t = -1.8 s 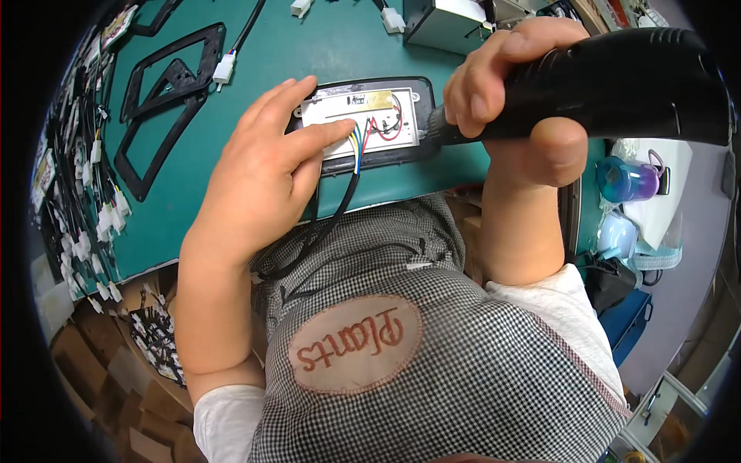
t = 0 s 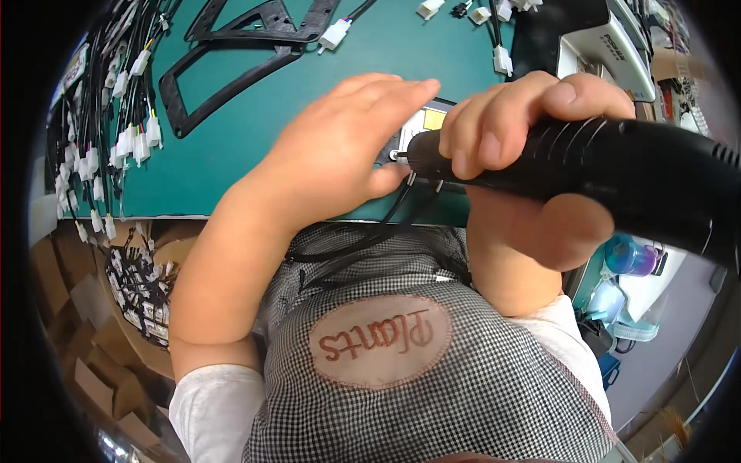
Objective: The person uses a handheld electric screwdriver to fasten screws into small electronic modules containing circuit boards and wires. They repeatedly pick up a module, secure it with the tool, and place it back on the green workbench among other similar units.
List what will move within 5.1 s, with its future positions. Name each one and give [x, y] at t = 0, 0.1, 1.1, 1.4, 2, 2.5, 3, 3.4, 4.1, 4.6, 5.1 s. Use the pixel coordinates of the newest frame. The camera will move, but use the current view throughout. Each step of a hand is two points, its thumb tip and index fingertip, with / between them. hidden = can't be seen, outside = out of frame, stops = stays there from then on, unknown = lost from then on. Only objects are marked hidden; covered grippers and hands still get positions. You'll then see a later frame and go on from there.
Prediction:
black electric screwdriver: [585, 164] [589, 183] [680, 145] [680, 145] [655, 116] [644, 115] [632, 105] [635, 105] [631, 96] [632, 104] [638, 113]
black plastic frame: hidden hidden outside outside outside [314, 23] [386, 134] [378, 142] stops
white circuit module with cables: hidden hidden hidden hidden hidden hidden hidden hidden outside hidden [362, 128]
right hand: [612, 281]/[550, 70] [580, 292]/[536, 64] [709, 203]/[684, 126] [706, 209]/[671, 121] [699, 169]/[642, 82] [696, 151]/[656, 72] [690, 132]/[661, 65] [692, 136]/[651, 66] [681, 134]/[627, 66] [686, 140]/[640, 69] [693, 148]/[674, 81]

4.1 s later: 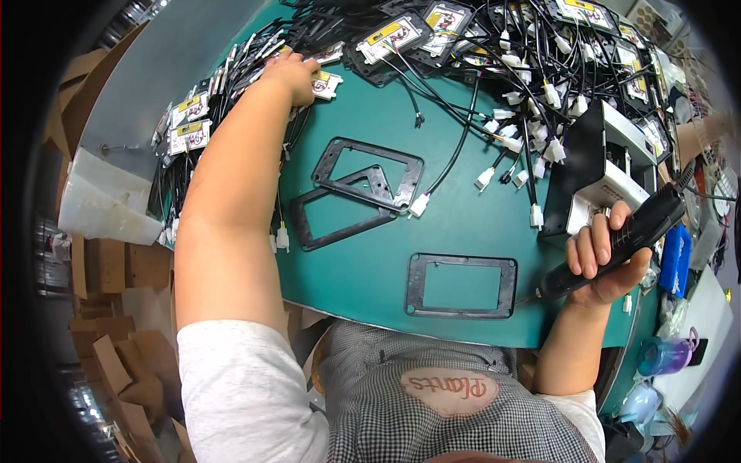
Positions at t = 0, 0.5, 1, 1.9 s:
black electric screwdriver: [617, 243] [618, 248] [629, 249] [654, 275]
black plastic frame: [461, 286] [461, 286] [461, 286] [482, 281]
white circuit module with cables: [321, 84] hidden [457, 282] [474, 278]
left hand: [304, 93]/[317, 61] [84, 73]/[95, 52] [427, 310]/[457, 252] [457, 303]/[478, 278]
right hand: [654, 257]/[617, 220] [660, 258]/[625, 219] [678, 255]/[651, 217] [698, 301]/[683, 248]

